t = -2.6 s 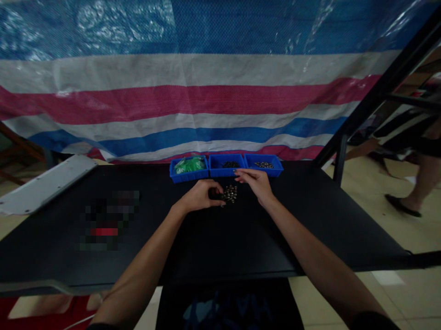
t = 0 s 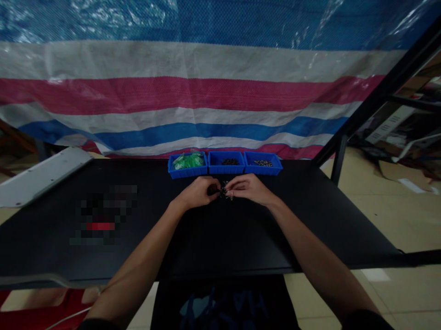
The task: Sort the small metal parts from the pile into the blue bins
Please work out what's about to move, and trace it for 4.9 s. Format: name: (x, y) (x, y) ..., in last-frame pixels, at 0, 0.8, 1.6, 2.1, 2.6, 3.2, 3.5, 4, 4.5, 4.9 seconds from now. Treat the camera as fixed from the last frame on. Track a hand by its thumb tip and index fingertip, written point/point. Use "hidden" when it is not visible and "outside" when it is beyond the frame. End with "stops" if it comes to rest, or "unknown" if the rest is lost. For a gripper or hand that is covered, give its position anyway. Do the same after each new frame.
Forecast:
small metal part: hidden hidden hidden hidden hidden hidden (222, 186) (225, 181) (241, 165) hidden
left hand: (218, 194)/(222, 191) (223, 182)/(222, 183) (219, 192)/(221, 191) (223, 183)/(220, 180) (225, 183)/(221, 177) (218, 190)/(222, 190) (221, 186)/(220, 185) (225, 181)/(219, 178) (221, 190)/(227, 189) (221, 191)/(226, 188)
right hand: (229, 195)/(225, 190) (228, 186)/(226, 179) (249, 164)/(251, 159) (228, 183)/(226, 176) (226, 185)/(226, 181) (252, 166)/(254, 156) (246, 169)/(244, 159) (226, 184)/(225, 179) (244, 166)/(242, 162) (250, 167)/(253, 154)

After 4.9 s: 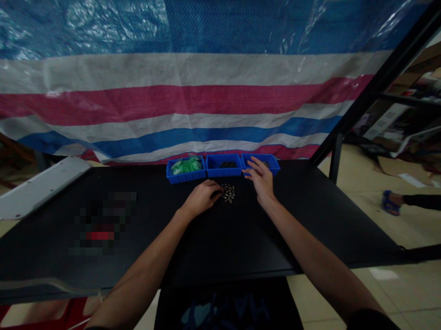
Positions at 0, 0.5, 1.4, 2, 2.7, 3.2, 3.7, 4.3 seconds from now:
left hand: (220, 194)/(224, 191) (216, 195)/(220, 194) (224, 184)/(219, 180) (218, 191)/(224, 189) (221, 184)/(217, 174) (223, 183)/(219, 175) (219, 191)/(226, 188) (222, 183)/(219, 178)
right hand: (247, 169)/(249, 156) (241, 172)/(239, 164) (226, 188)/(225, 184) (250, 166)/(250, 158) (226, 186)/(223, 181) (226, 186)/(224, 182) (249, 168)/(250, 157) (230, 186)/(223, 181)

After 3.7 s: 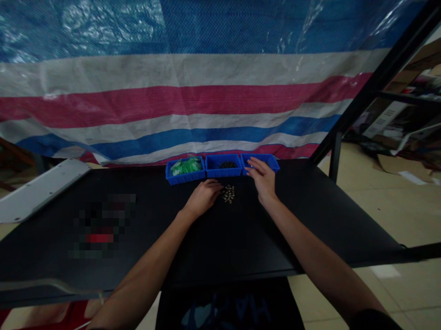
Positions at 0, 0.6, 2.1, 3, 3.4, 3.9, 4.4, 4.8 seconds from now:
small metal part: hidden (222, 182) (223, 181) (254, 162) hidden hidden hidden hidden
small metal part: hidden hidden hidden hidden hidden (218, 190) (223, 185) (236, 168)
left hand: (219, 191)/(226, 188) (221, 183)/(219, 178) (221, 183)/(219, 181) (230, 188)/(233, 188) (219, 189)/(222, 189) (216, 190)/(218, 189) (225, 185)/(221, 180) (221, 189)/(231, 186)
right hand: (248, 168)/(249, 157) (230, 187)/(223, 181) (226, 185)/(223, 177) (256, 165)/(256, 156) (246, 169)/(245, 160) (237, 173)/(234, 168) (225, 188)/(223, 183) (236, 171)/(236, 167)

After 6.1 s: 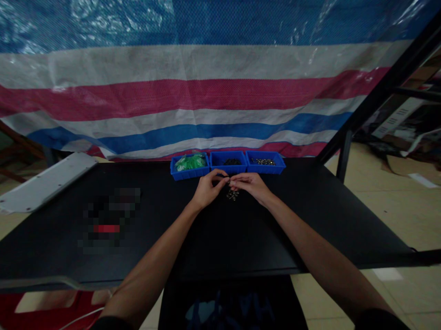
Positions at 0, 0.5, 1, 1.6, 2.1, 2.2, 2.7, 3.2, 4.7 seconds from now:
small metal part: hidden hidden (227, 190) (229, 179) (233, 175) (242, 165) hidden hidden hidden
left hand: (229, 179)/(228, 176) (227, 190)/(234, 188) (225, 190)/(227, 188) (229, 180)/(224, 177) (228, 182)/(231, 179) (226, 186)/(236, 183) (226, 190)/(232, 190) (226, 181)/(227, 177) (227, 188)/(232, 187)
right hand: (230, 183)/(229, 180) (251, 164)/(250, 156) (252, 168)/(253, 155) (233, 180)/(231, 175) (236, 175)/(236, 172) (243, 167)/(244, 164) (255, 166)/(254, 157) (244, 170)/(241, 166) (251, 168)/(249, 160)

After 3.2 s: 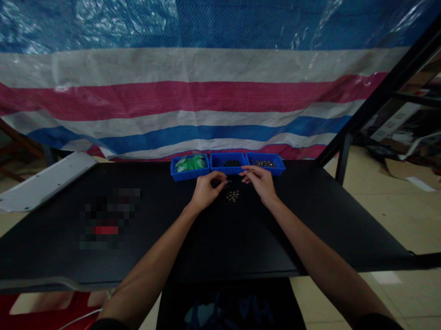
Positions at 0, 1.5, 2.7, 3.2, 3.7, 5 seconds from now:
small metal part: hidden hidden (231, 179) (257, 162) hidden hidden
small metal part: hidden hidden hidden hidden (228, 177) (253, 160)
left hand: (226, 182)/(227, 178) (227, 189)/(232, 188) (228, 181)/(229, 177) (227, 193)/(234, 192) (226, 180)/(227, 177) (223, 191)/(233, 189)
right hand: (244, 171)/(241, 167) (251, 170)/(249, 161) (232, 181)/(233, 177) (259, 164)/(261, 160) (234, 182)/(232, 177) (254, 164)/(253, 159)

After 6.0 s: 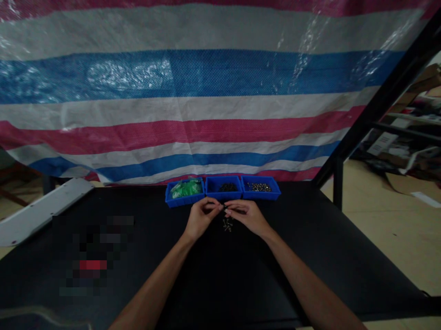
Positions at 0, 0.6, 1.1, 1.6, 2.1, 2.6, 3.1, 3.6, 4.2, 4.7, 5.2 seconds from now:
small metal part: (225, 206) (249, 186) hidden hidden hidden hidden hidden hidden hidden hidden hidden
left hand: (225, 207)/(220, 205) (231, 222)/(236, 219) (216, 211)/(221, 208) (225, 211)/(221, 196) (220, 222)/(230, 219) (217, 218)/(220, 217) (223, 212)/(220, 206) (223, 224)/(234, 221) (222, 211)/(222, 210) (225, 209)/(218, 207) (230, 235)/(236, 224)
right hand: (226, 211)/(223, 204) (249, 189)/(252, 183) (239, 196)/(239, 191) (225, 214)/(222, 209) (247, 192)/(249, 183) (242, 196)/(239, 190) (222, 214)/(220, 210) (249, 188)/(251, 179) (234, 200)/(231, 199) (223, 214)/(221, 210) (242, 193)/(246, 181)

